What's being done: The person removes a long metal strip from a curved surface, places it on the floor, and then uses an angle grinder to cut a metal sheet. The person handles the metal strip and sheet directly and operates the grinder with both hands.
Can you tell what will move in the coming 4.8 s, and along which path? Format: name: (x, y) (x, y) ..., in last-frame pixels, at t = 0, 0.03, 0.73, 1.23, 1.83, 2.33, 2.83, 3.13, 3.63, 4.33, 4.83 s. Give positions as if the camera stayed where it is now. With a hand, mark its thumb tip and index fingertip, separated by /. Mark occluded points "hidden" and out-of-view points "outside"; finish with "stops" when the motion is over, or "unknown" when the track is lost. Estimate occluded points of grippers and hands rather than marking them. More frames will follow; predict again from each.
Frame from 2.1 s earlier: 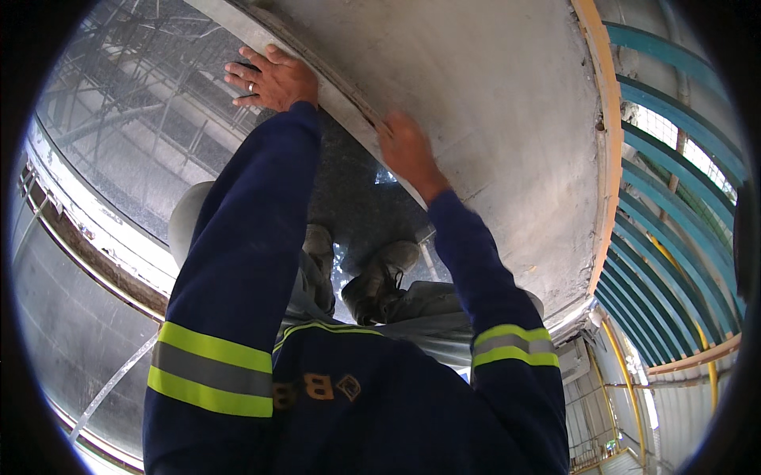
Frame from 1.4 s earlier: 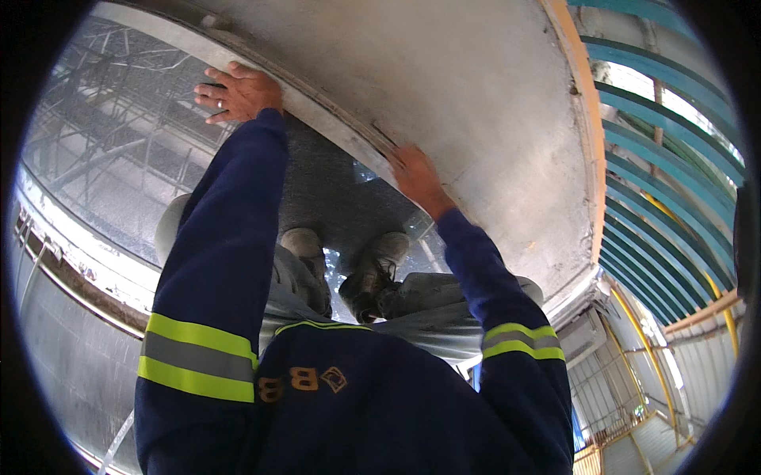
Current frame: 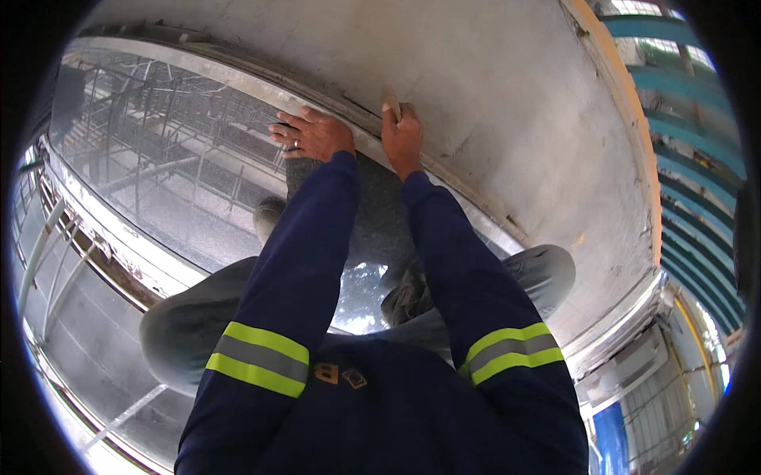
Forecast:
long metal straightedge bar: (279, 99) (279, 97) (281, 100) (283, 102) (281, 102) (289, 100) (296, 103) (294, 109) (338, 129) (353, 134) (357, 133)
round brown cutting disc: (391, 106) (387, 101) (462, 192) (451, 182) (433, 168) (392, 139) (486, 167) (457, 160) (450, 155) (464, 190) (402, 144)
right hand: (382, 106)/(389, 105) (379, 105)/(384, 106) (460, 200)/(458, 193) (441, 181)/(441, 174) (430, 171)/(431, 164) (389, 148)/(389, 138) (480, 173)/(482, 165) (445, 169)/(450, 156) (439, 158)/(446, 153) (461, 193)/(462, 187) (401, 150)/(404, 145)

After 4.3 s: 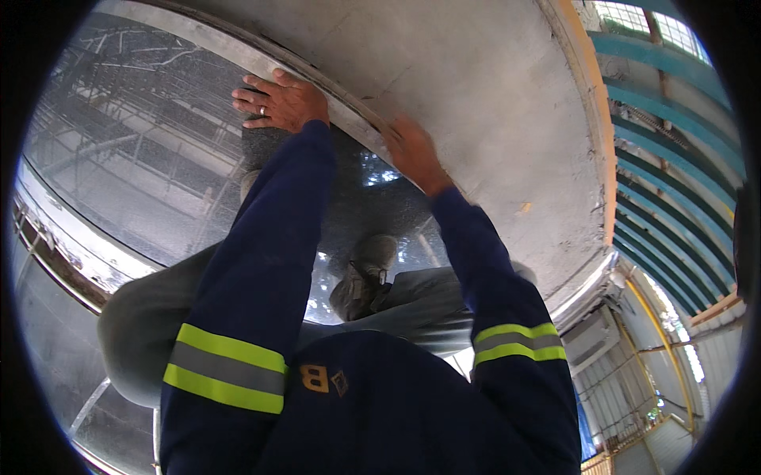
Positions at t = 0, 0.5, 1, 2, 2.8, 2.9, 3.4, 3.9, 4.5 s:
long metal straightedge bar: (264, 65) (270, 66) (269, 67) (266, 69) (275, 80) (283, 74) (272, 72) (269, 84) (269, 85)
round brown cutting disc: (389, 129) (320, 79) (399, 142) (420, 158) (434, 176) (492, 231) (403, 140) (515, 257) (444, 189)
right hand: (385, 132)/(387, 126) (317, 84)/(322, 81) (393, 146)/(392, 136) (414, 161)/(416, 156) (435, 184)/(435, 177) (491, 233)/(493, 233) (402, 148)/(405, 144) (511, 258)/(509, 257) (443, 197)/(441, 189)

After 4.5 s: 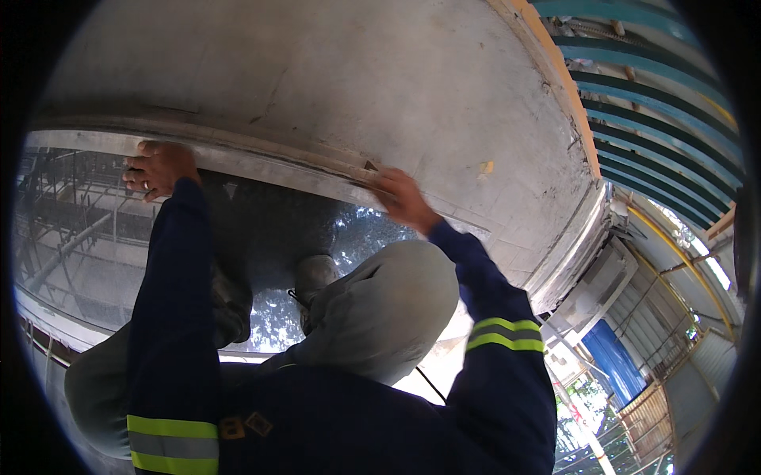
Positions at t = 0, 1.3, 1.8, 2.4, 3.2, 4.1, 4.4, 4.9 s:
long metal straightedge bar: (160, 150) (159, 143) (160, 149) (158, 88) hidden hidden hidden hidden
round brown cutting disc: (371, 183) (263, 153) (492, 211) (500, 197) (627, 383) (632, 441) (659, 432) hidden
left hand: (144, 145)/(129, 161) (147, 143)/(132, 162) (157, 145)/(135, 165) (175, 74)/(168, 97) unknown
right hand: (372, 192)/(367, 184) (259, 160)/(263, 151) (484, 218)/(489, 219) (491, 201)/(511, 192) (625, 379)/(634, 363) (639, 443)/(637, 429) (657, 440)/(654, 426) unknown

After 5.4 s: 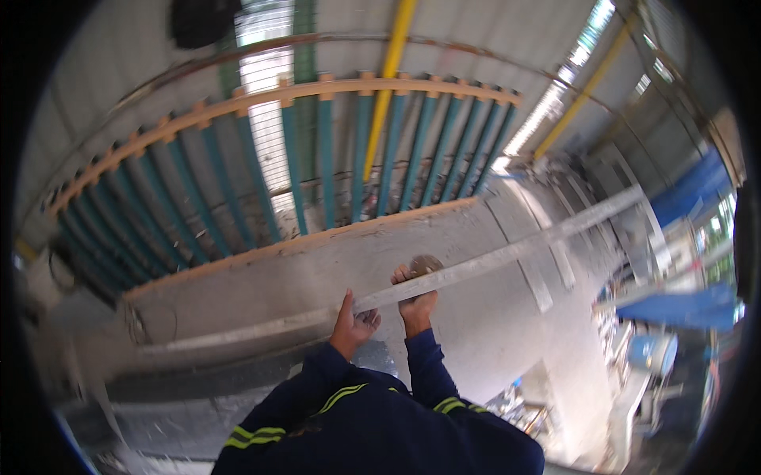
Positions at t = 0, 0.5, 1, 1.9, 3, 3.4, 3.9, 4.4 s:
long metal straightedge bar: (363, 304) (284, 341) (273, 339) (175, 401) (109, 411) (99, 421) stops
round brown cutting disc: (424, 270) (449, 281) hidden hidden hidden hidden hidden (138, 432)
left hand: (348, 290)/(364, 297) (278, 330)/(294, 336) (272, 326)/(277, 327) (164, 394)/(168, 391) (103, 404)/(105, 404) (94, 414)/(96, 415) (96, 419)/(98, 419) (101, 413)/(107, 414)
right hand: (433, 271)/(417, 264) (452, 291)/(445, 271) (370, 265)/(361, 254) (200, 366)/(197, 363) (107, 404)/(111, 406) (103, 407)/(107, 410) (120, 410)/(124, 413) (136, 433)/(142, 438)

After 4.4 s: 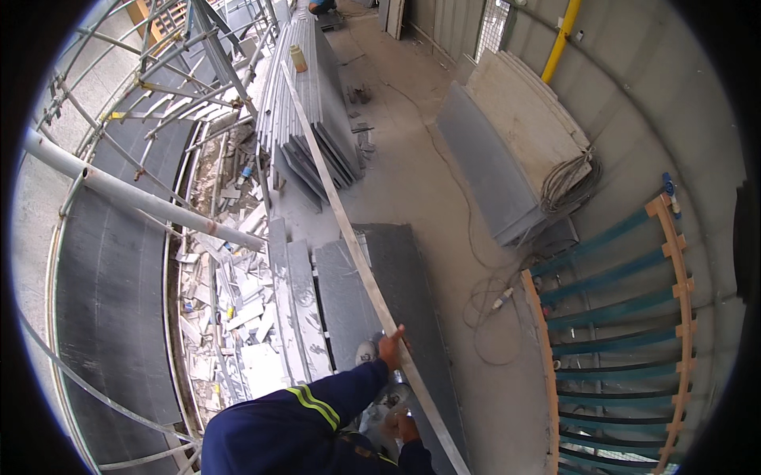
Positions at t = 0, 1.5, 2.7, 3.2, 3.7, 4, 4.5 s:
long metal straightedge bar: (388, 323) (309, 210) (269, 132) (265, 134) (273, 106) (263, 127) (263, 127)
round brown cutting disc: (398, 416) (376, 363) (298, 236) (425, 246) (387, 223) (403, 225) (429, 297)
left hand: (403, 328)/(404, 340) (313, 205)/(316, 210) (279, 259)/(293, 269) (264, 221)/(276, 235) (269, 247)/(270, 260) (295, 287)/(290, 298) (281, 251)/(284, 261)
right hand: (396, 414)/(388, 417) (364, 373)/(374, 371) (297, 231)/(303, 236) (423, 254)/(429, 261) (384, 225)/(390, 241) (402, 226)/(404, 230) (432, 291)/(437, 294)

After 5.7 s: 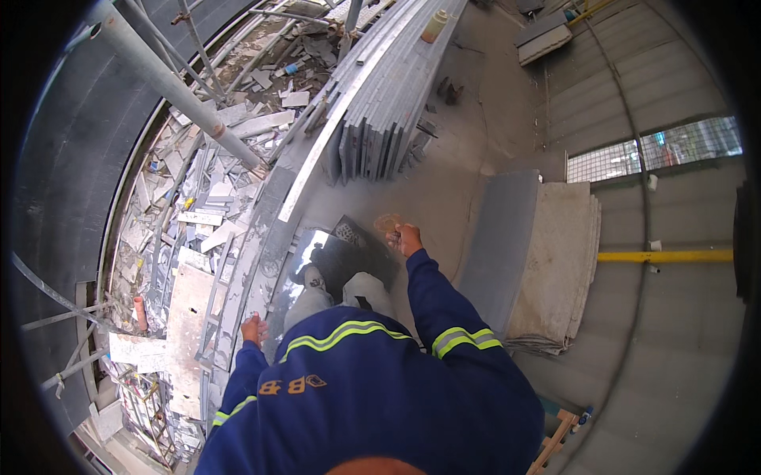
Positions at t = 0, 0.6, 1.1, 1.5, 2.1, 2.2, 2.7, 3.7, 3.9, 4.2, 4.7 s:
round brown cutting disc: (389, 226) (362, 120) (360, 109) stops
left hand: (256, 311)/(260, 317) (314, 401)/(315, 406) (377, 384)/(374, 387) (370, 356)/(378, 352) (383, 370)/(384, 364) (396, 365)/(397, 360) (385, 257)/(385, 254) (422, 331)/(411, 324) (402, 321)/(390, 315) (334, 335)/(319, 330) (341, 338)/(332, 340)
right hand: (397, 223)/(395, 224) (371, 130)/(367, 128) (364, 133)/(358, 133) (341, 211)/(343, 213) (279, 265)/(279, 264) (276, 274)/(276, 272) (241, 343)/(241, 338) (296, 399)/(293, 395) (312, 417)/(308, 414) (364, 446)/(357, 442) (408, 404)/(403, 405)

